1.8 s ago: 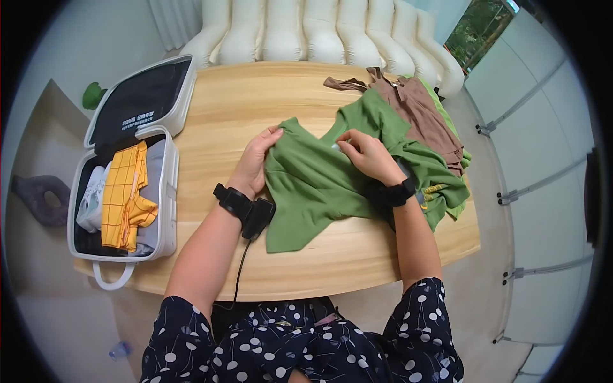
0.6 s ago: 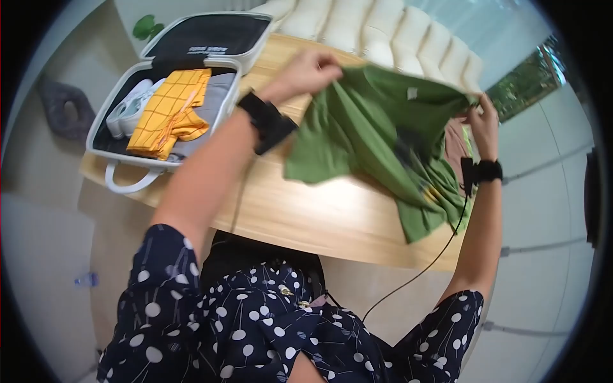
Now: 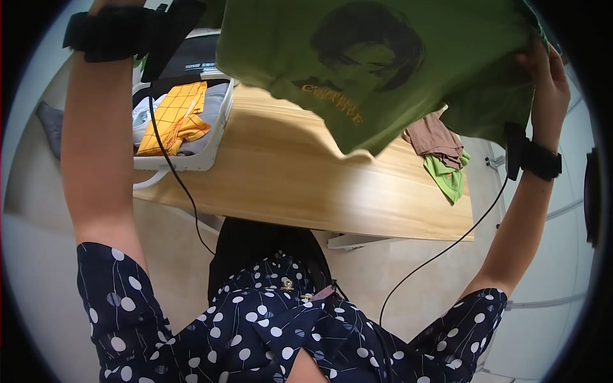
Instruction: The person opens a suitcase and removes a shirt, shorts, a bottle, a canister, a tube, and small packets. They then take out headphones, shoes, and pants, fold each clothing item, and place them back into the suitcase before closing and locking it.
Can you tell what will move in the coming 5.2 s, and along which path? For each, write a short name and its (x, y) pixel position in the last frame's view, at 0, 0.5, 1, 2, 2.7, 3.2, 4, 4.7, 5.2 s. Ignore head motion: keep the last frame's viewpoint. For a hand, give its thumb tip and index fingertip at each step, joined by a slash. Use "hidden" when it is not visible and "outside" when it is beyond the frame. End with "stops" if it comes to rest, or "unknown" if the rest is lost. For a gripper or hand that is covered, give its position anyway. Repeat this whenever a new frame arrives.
green printed T-shirt: (355, 111) (349, 105) (413, 91) (354, 113) (364, 122) (363, 123) (363, 114) (344, 114) (336, 125)

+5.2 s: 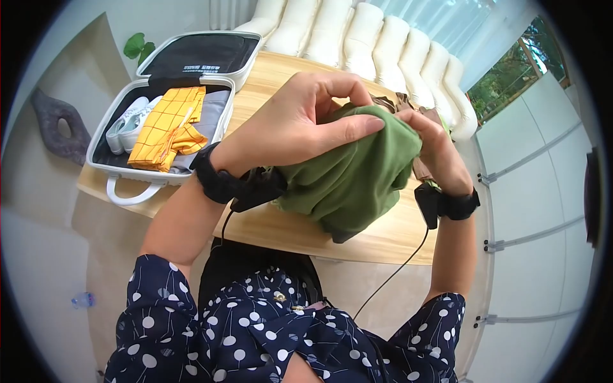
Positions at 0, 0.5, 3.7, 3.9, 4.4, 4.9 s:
green printed T-shirt: (354, 172) (353, 171) (397, 48) (324, 171) (313, 190) (311, 182)
left hand: (369, 128)/(364, 127) (352, 148)/(349, 136) outside (224, 147)/(235, 141) (240, 146)/(240, 141) (273, 186)/(281, 162)
right hand: (418, 131)/(390, 123) (412, 131)/(406, 123) (484, 51)/(492, 41) (391, 204)/(400, 188) (358, 159)/(366, 140) (328, 186)/(327, 152)

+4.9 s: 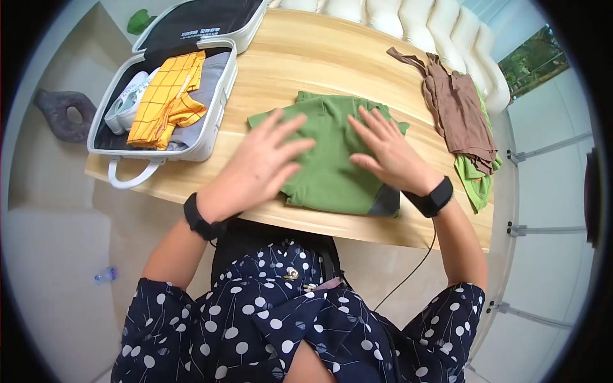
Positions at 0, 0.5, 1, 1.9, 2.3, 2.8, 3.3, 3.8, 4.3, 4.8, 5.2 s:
green printed T-shirt: (333, 155) (325, 156) (332, 155) (325, 153) (321, 153) (327, 153) (349, 157) (365, 73) (322, 166) (324, 160) (321, 156)
left hand: (287, 160)/(296, 132) (270, 124)/(268, 111) (282, 120)/(280, 110) (251, 135)/(246, 103) (278, 162)/(289, 133) (284, 204)/(304, 186) (252, 112)/(275, 102) (263, 31)/(285, 24) (255, 214)/(273, 195) (268, 213)/(268, 194) (324, 212)/(313, 181)
right hand: (354, 160)/(354, 119) (352, 186)/(349, 143) (357, 121)/(355, 88) (360, 98)/(362, 84) (359, 205)/(359, 159) (382, 209)/(367, 185) (467, 152)/(459, 127) (474, 106)/(466, 80) (383, 228)/(378, 213) (290, 208)/(287, 188) (310, 112)/(311, 110)

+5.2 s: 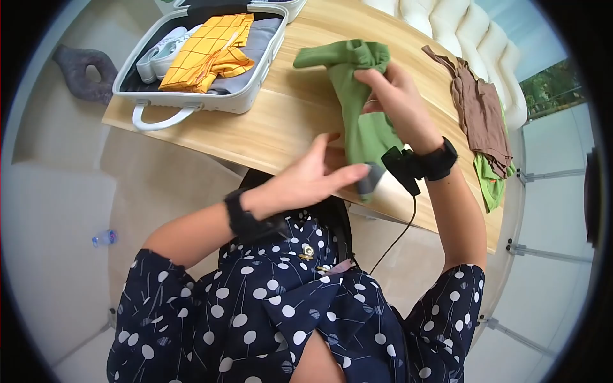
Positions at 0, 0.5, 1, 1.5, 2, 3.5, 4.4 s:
green printed T-shirt: (362, 115) (381, 82) (397, 45) (360, 112) (360, 115) (363, 121) (369, 116)
left hand: (360, 165)/(347, 141) (316, 39)/(325, 19) outside (296, 138)/(306, 126) (303, 143)/(319, 129) (376, 123)/(398, 95) (383, 149)/(405, 121)
right hand: (359, 72)/(356, 75) (504, 86)/(489, 76) (495, 88)/(478, 75) (430, 156)/(434, 157) (418, 175)/(424, 174) (430, 155)/(432, 151) (410, 183)/(414, 161)

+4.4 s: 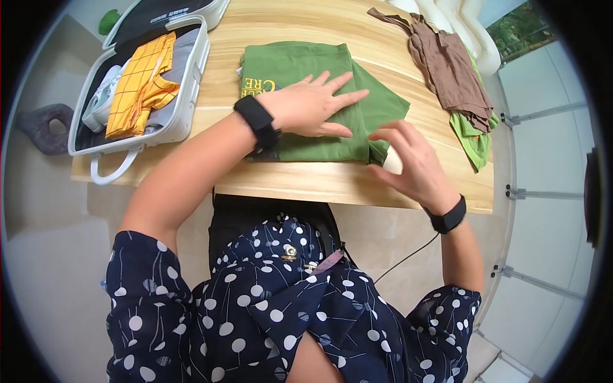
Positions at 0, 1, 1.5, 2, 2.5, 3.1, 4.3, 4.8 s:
green printed T-shirt: (318, 103) (312, 106) (298, 109) (298, 111) (302, 118) (216, 56) (132, 61) (145, 58)
left hand: (343, 134)/(362, 97) (234, 86)/(231, 65) (248, 137)/(251, 97) (237, 100)/(233, 106) (262, 106)/(259, 95) (136, 53)/(126, 33) (112, 87)/(111, 73) (112, 74)/(112, 58)
right hand: (380, 166)/(378, 142) (387, 91)/(379, 74) (352, 153)/(350, 109) (355, 109)/(362, 76) (338, 118)/(347, 99) (288, 38)/(288, 28) (158, 88)/(152, 58) (238, 32)/(242, 15)

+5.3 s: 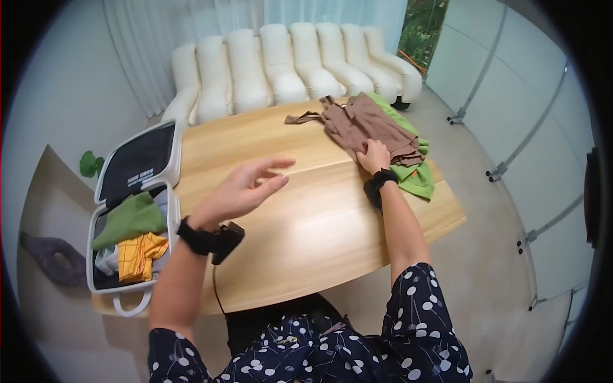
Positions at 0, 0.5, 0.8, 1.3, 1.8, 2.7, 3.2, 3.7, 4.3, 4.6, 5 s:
brown suspender shorts: (369, 129) (369, 130) (337, 145) (295, 196) (293, 193) (301, 186) (308, 187) (277, 113) (279, 155) (273, 151) (293, 189)
left hand: (283, 179)/(289, 166) (280, 172)/(293, 173) (276, 169)/(293, 173) (273, 173)/(277, 163) (255, 158)/(270, 152) (266, 170)/(266, 163) (264, 166)/(263, 159) (198, 67)/(202, 57) (186, 81)/(198, 69) (185, 85)/(196, 73) (262, 121)/(264, 120)
right hand: (359, 150)/(364, 143) (360, 152)/(365, 145) (317, 170)/(315, 168) (308, 158)/(307, 159) (305, 159)/(302, 160) (325, 145)/(318, 145) (330, 148)/(327, 148) (369, 78)/(352, 69) (355, 80)/(344, 80) (359, 78)/(346, 74) (308, 118)/(304, 111)

